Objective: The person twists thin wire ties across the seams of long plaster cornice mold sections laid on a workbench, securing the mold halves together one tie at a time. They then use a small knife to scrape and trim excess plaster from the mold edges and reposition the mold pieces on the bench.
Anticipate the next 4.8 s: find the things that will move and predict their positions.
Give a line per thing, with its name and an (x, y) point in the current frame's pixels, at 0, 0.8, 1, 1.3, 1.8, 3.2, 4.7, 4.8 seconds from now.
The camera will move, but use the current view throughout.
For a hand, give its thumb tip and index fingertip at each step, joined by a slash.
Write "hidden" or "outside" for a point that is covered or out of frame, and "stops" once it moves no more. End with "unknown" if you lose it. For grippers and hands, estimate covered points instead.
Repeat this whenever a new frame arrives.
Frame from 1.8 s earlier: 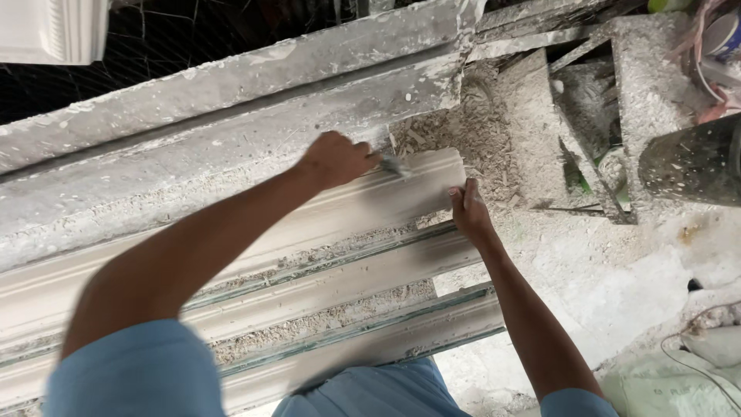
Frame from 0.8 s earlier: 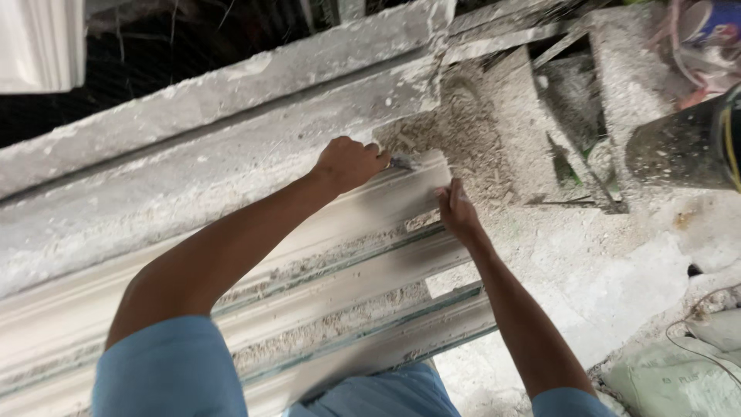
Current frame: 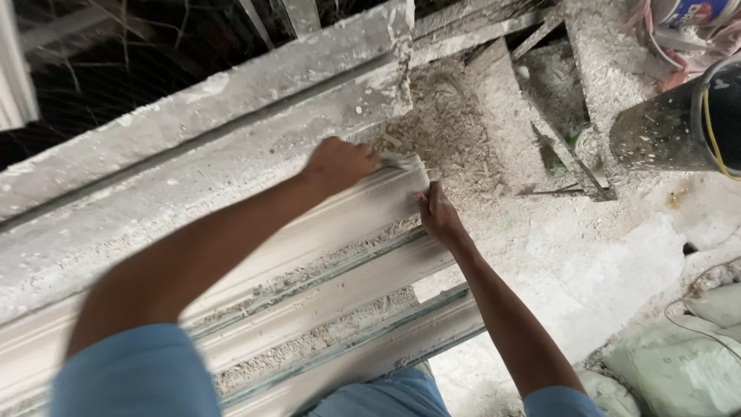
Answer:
small putty knife: (386, 160) (359, 165) (365, 169) (350, 162) (331, 242) (465, 202) (448, 167) (429, 152)
long white plaster cornice: (237, 269) (114, 302) (112, 305) (99, 310) (122, 295) stops
left hand: (364, 167)/(369, 155) (340, 172)/(337, 176) (347, 169)/(345, 167) (332, 168)/(331, 165) (334, 269)/(326, 244) (330, 177)/(309, 153) (333, 175)/(321, 154) (335, 175)/(323, 153)
right hand: (414, 187)/(425, 181) (415, 183)/(420, 179) (413, 182)/(422, 177) (404, 169)/(423, 150) (414, 184)/(423, 168) (471, 210)/(468, 197) (457, 171)/(456, 163) (451, 163)/(450, 157)

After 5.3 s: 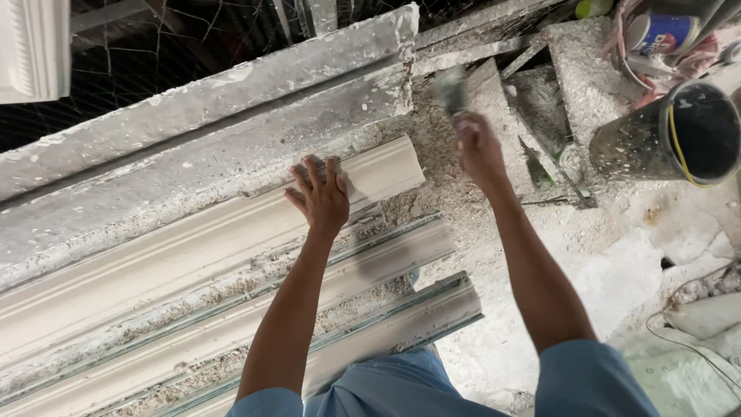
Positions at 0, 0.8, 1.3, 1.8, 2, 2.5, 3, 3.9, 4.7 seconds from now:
small putty knife: (454, 107) (427, 167) (431, 166) (430, 121) (437, 154) (430, 152) (445, 182) (191, 406) outside
left hand: (341, 172)/(332, 152) (340, 170)/(331, 151) (341, 169)/(331, 149) (344, 168)/(332, 149) (343, 168)/(332, 149) (343, 167)/(332, 148) (348, 168)/(332, 142) outside/(203, 409) outside
right hand: (458, 129)/(455, 125) (442, 161)/(442, 168) (440, 169)/(446, 167) (439, 130)/(440, 133) (439, 144)/(445, 152) (439, 162)/(446, 173) (449, 207)/(454, 202) (266, 372)/(280, 361) outside

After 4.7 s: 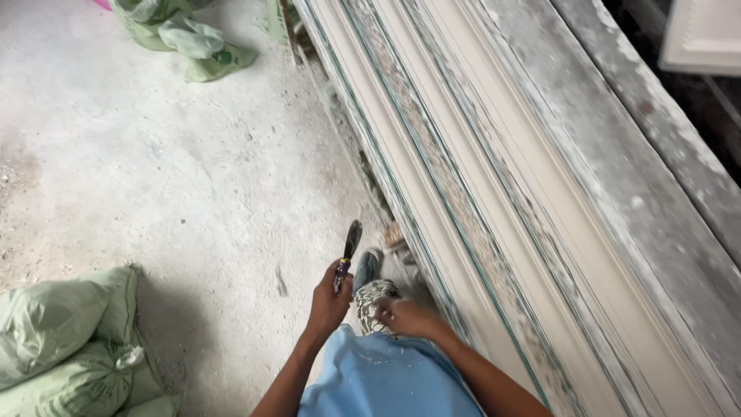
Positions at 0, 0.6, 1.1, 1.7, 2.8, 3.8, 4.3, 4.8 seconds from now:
small putty knife: (348, 254) (362, 92) outside outside outside outside outside (406, 4)
left hand: (349, 276)/(344, 259) (366, 101)/(360, 81) outside outside outside outside outside outside/(389, 1)
right hand: (376, 314)/(375, 305) (447, 99)/(458, 84) (446, 62)/(477, 53) (446, 79)/(476, 72) (443, 65)/(473, 56) (452, 59)/(484, 47) (428, 84)/(467, 106) (417, 96)/(461, 119)

